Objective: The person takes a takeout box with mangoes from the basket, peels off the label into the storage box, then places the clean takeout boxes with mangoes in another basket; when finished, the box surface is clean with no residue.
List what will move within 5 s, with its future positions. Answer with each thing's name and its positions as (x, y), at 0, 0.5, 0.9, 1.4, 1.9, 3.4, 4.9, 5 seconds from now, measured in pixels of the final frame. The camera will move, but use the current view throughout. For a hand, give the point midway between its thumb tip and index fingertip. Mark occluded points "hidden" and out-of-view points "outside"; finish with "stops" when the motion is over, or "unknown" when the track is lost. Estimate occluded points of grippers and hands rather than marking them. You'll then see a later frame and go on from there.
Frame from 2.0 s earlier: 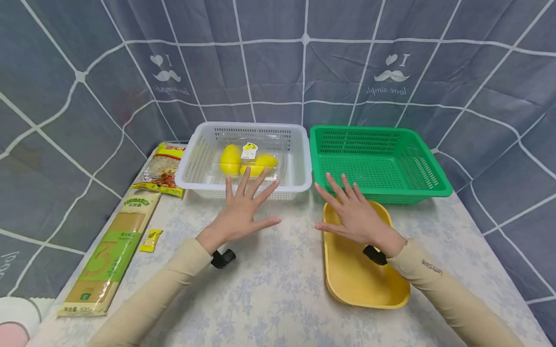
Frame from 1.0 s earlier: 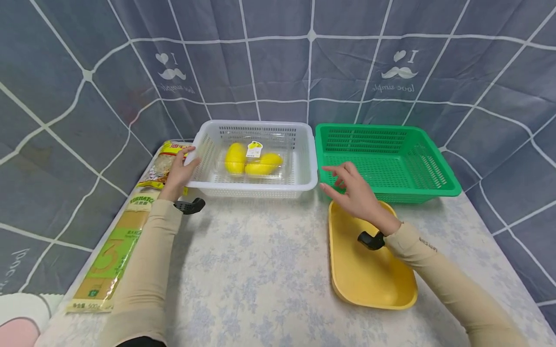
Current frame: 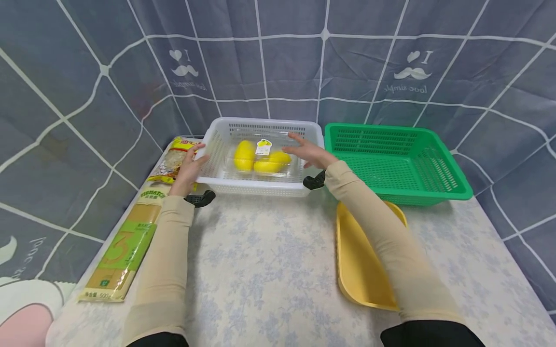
clear plastic takeout box with mangoes: (262, 156) (262, 156) (263, 155) (267, 145) (284, 135) (266, 231) stops
white and yellow mango label: (263, 147) (264, 147) (264, 147) (267, 135) (291, 129) (269, 225) stops
left hand: (203, 149) (202, 148) (202, 148) (202, 148) (203, 148) (203, 147) (251, 223) (251, 223)
right hand: (283, 141) (282, 145) (282, 146) (289, 136) (321, 136) (296, 227) (303, 214) (296, 213)

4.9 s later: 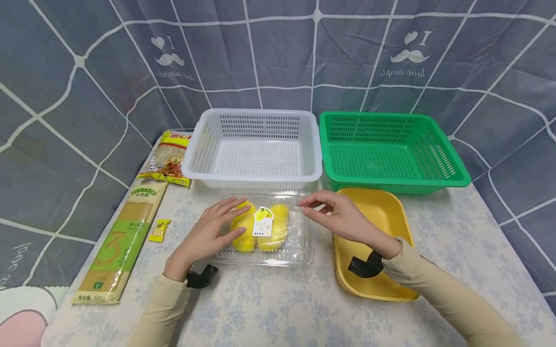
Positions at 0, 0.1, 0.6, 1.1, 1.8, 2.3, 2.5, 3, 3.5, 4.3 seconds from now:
right hand: (298, 210) (291, 208) (264, 211) (258, 219) (258, 218) (259, 216) (259, 218) (258, 215) (259, 217) (259, 210)

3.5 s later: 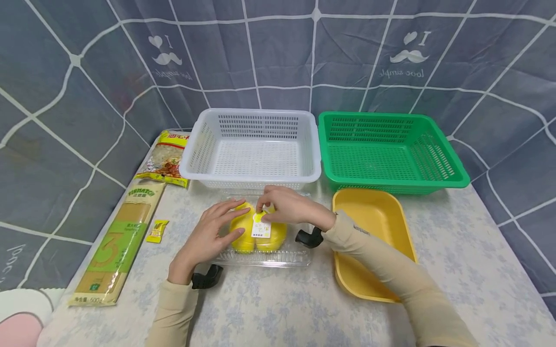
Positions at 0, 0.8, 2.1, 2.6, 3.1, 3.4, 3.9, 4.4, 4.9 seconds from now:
white and yellow mango label: (261, 224) (261, 224) (261, 224) (261, 224) (261, 223) (261, 224) (262, 224) (261, 223) (302, 228)
right hand: (257, 218) (257, 211) (258, 214) (260, 210) (257, 210) (258, 210) (258, 209) (257, 215) (300, 222)

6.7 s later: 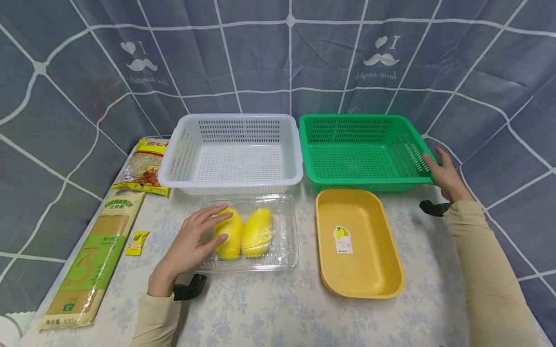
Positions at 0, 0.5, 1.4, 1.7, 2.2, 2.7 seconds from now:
clear plastic takeout box with mangoes: (244, 233) (245, 233) (302, 173) (354, 140) (365, 155) (368, 156)
left hand: (226, 227) (211, 217) (259, 156) (314, 126) (340, 137) (338, 142)

